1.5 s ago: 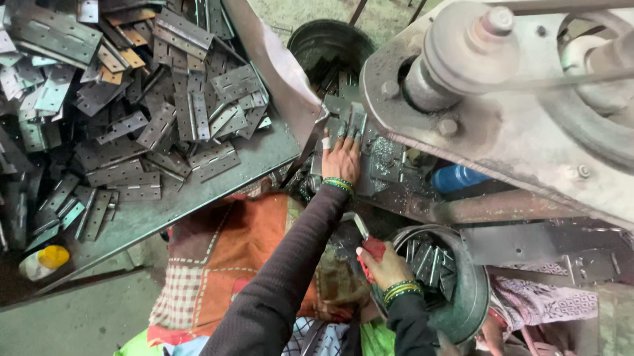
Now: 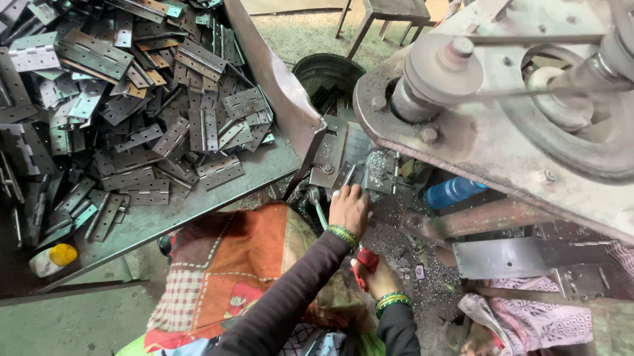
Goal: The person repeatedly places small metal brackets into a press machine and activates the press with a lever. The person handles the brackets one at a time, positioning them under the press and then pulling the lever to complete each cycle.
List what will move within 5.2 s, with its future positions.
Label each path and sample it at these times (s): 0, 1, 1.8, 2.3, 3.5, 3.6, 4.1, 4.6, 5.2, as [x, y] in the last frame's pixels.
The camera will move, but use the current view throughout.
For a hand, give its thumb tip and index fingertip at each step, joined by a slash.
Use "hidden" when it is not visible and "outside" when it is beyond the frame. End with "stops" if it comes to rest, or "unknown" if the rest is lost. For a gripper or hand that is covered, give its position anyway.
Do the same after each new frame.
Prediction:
steel hinge: [344, 182] [344, 165] [347, 149] [348, 139] [353, 143] [353, 143] [353, 143] [353, 143] [350, 134]
steel hinge: [203, 129] [203, 129] [203, 129] [203, 129] [203, 129] [198, 125] [265, 166] [344, 179] [340, 167]
left hand: [371, 213]/[367, 194] [346, 188]/[346, 173] [348, 175]/[348, 160] [352, 168]/[351, 153] [203, 149]/[205, 128] [202, 153]/[210, 134] [254, 181]/[263, 167] [350, 205]/[347, 181] [353, 192]/[346, 170]
right hand: [355, 263]/[375, 263] [358, 259]/[372, 256] [347, 263]/[362, 261] [348, 260]/[364, 258] [350, 261]/[350, 268] [351, 262]/[353, 267] [348, 266]/[362, 264] [348, 264]/[358, 270] [345, 263]/[360, 261]

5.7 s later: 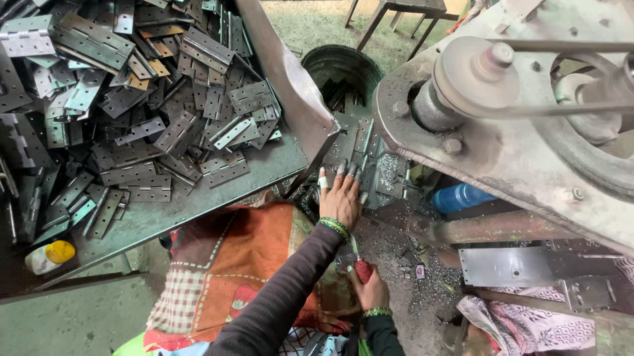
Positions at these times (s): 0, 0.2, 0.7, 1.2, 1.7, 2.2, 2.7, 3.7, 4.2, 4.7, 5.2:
steel hinge: [354, 173] [355, 173] [354, 166] [359, 157] [361, 149] [361, 140] [361, 140] [373, 215] [363, 190] [358, 173] [361, 166]
left hand: [356, 200]/[354, 179] [353, 198]/[356, 176] [355, 185]/[358, 172] [356, 174]/[360, 160] [357, 175]/[360, 160] [361, 163]/[363, 148] [360, 166]/[363, 152] [359, 218]/[367, 209] [378, 215]/[374, 197] [359, 196]/[358, 173] [360, 186]/[360, 171]

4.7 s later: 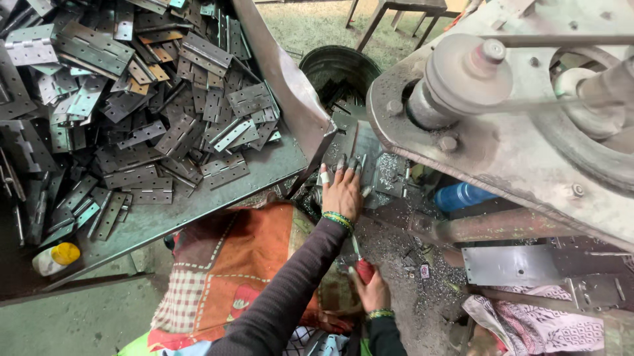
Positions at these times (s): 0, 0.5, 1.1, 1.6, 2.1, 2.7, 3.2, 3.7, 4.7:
steel hinge: [355, 170] [357, 163] [359, 157] [363, 144] [362, 148] [362, 148] [362, 148] [362, 148] [362, 139]
steel hinge: hidden hidden hidden hidden hidden [200, 148] [224, 165] [353, 191] [353, 173]
shiny steel hinge: [235, 134] [235, 134] [235, 134] [235, 134] [235, 134] [233, 138] [238, 150] stops
left hand: [357, 193]/[356, 171] [358, 184]/[358, 168] [357, 179]/[358, 165] [361, 173]/[359, 161] [314, 206]/[324, 189] [215, 160]/[213, 148] [224, 173]/[219, 156] [365, 231]/[371, 206] [353, 197]/[352, 180]

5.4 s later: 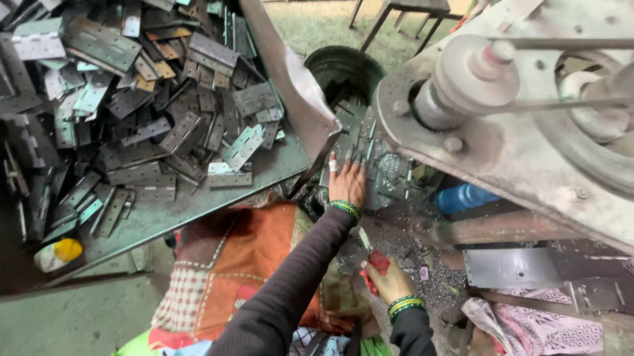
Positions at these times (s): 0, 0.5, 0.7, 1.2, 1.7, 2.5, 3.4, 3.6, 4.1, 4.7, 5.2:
steel hinge: [369, 129] [368, 122] [368, 121] [347, 100] hidden hidden hidden hidden hidden hidden hidden
steel hinge: [361, 158] [361, 154] [363, 151] [363, 138] [359, 147] [361, 184] [354, 170] [352, 170] [355, 162] [357, 164] [360, 154]
left hand: [359, 178]/[360, 165] [358, 176]/[361, 162] [358, 174]/[361, 160] [361, 166]/[364, 153] [373, 175]/[364, 150] [368, 197]/[367, 183] [362, 195]/[359, 173] [355, 192]/[357, 174] [358, 179]/[360, 171] [356, 187]/[358, 177] [358, 175]/[360, 164]
right hand: [364, 265]/[383, 263] [363, 265]/[378, 265] [357, 267]/[370, 267] [359, 268]/[371, 267] [362, 265]/[375, 265] [361, 269]/[379, 273] [364, 265]/[384, 264] [353, 270]/[369, 265] [356, 267]/[372, 267] [356, 267]/[373, 266] [363, 267]/[378, 266]

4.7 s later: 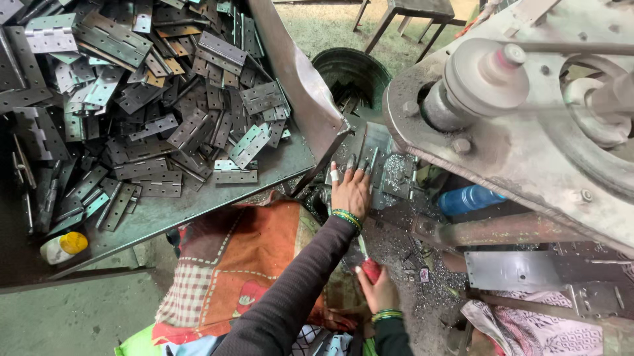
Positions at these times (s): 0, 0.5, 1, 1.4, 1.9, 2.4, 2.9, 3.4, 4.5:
crank lever with red grip: [371, 271] [379, 266] [382, 263] [371, 270] [370, 268] [381, 264] [379, 267] [377, 268] [374, 269]
steel hinge: [366, 164] [368, 154] [370, 146] [374, 143] [374, 144] [378, 146] [378, 146] [378, 146] [372, 138]
shiny steel hinge: [250, 145] [250, 145] [250, 145] [250, 145] [250, 145] [254, 142] [300, 171] [362, 189] [361, 173]
left hand: [362, 187]/[364, 177] [365, 176]/[367, 164] [364, 172]/[367, 156] [367, 174]/[367, 161] [367, 176]/[369, 162] [268, 166]/[262, 143] [302, 180]/[291, 170] [375, 208]/[367, 181] [371, 193]/[366, 172]
right hand: [359, 266]/[376, 266] [367, 267]/[381, 266] [372, 263]/[389, 265] [358, 265]/[373, 264] [356, 264]/[369, 263] [369, 264]/[387, 264] [367, 267]/[387, 267] [365, 268]/[385, 265] [361, 265]/[375, 264]

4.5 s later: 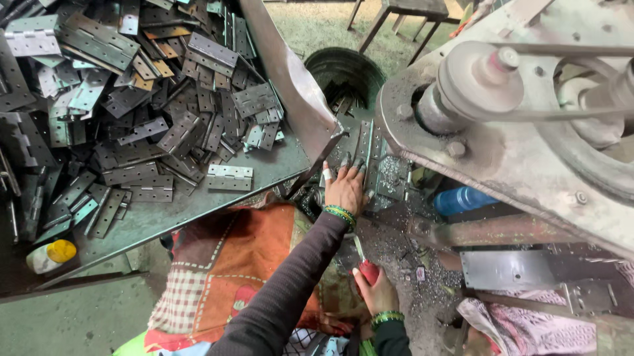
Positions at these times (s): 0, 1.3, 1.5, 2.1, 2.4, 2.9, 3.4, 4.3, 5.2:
steel hinge: [366, 141] [369, 133] [368, 132] [350, 104] hidden hidden hidden hidden hidden
shiny steel hinge: [356, 175] [361, 165] [359, 161] [362, 146] [361, 143] [361, 141] [364, 167] [372, 187] [355, 176]
left hand: [365, 197]/[360, 176] [356, 184]/[360, 171] [359, 180]/[362, 165] [360, 171]/[364, 158] [368, 165]/[365, 150] [363, 168]/[364, 158] [368, 204]/[362, 169] [379, 209]/[380, 194] [364, 200]/[360, 176]
right hand: [356, 269]/[370, 267] [352, 270]/[366, 268] [363, 270]/[375, 276] [362, 269]/[374, 277] [355, 267]/[367, 264] [355, 268]/[367, 267] [363, 269]/[378, 268] [362, 271]/[383, 270] [361, 270]/[372, 271]

